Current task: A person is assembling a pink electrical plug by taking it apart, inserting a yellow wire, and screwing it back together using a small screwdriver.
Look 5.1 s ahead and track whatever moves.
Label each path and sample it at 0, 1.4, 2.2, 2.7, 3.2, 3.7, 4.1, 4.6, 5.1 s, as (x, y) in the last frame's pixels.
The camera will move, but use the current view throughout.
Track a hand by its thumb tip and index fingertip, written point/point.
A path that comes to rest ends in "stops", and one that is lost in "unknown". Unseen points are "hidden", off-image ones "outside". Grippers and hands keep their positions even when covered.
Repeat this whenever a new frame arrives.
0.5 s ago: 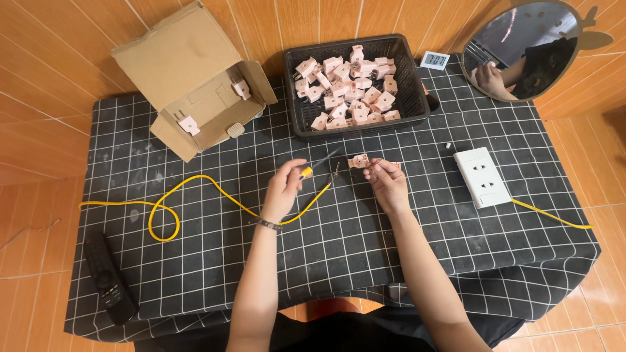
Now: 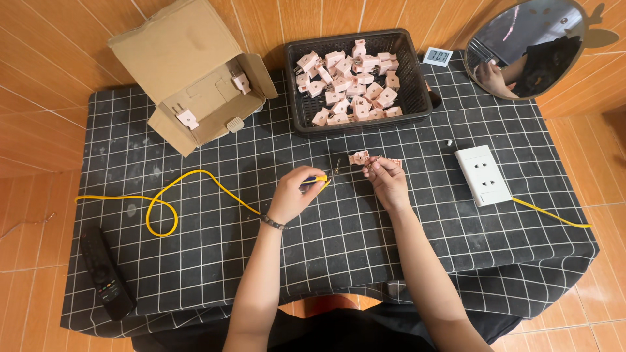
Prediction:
right hand: (374, 163)/(371, 157) (366, 167)/(365, 165) stops

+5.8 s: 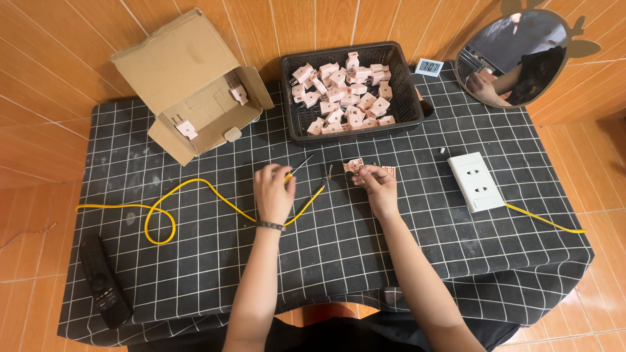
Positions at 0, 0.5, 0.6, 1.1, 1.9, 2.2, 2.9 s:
small metal plug prong: (357, 174) (357, 173) (357, 173) (352, 182) stops
left hand: (292, 177)/(290, 169) (323, 190)/(331, 175) (327, 193)/(336, 178) (332, 196)/(345, 193) (336, 200)/(349, 200) stops
right hand: (362, 169)/(362, 168) (363, 169)/(363, 169) (365, 168)/(366, 168) (357, 176)/(355, 173) stops

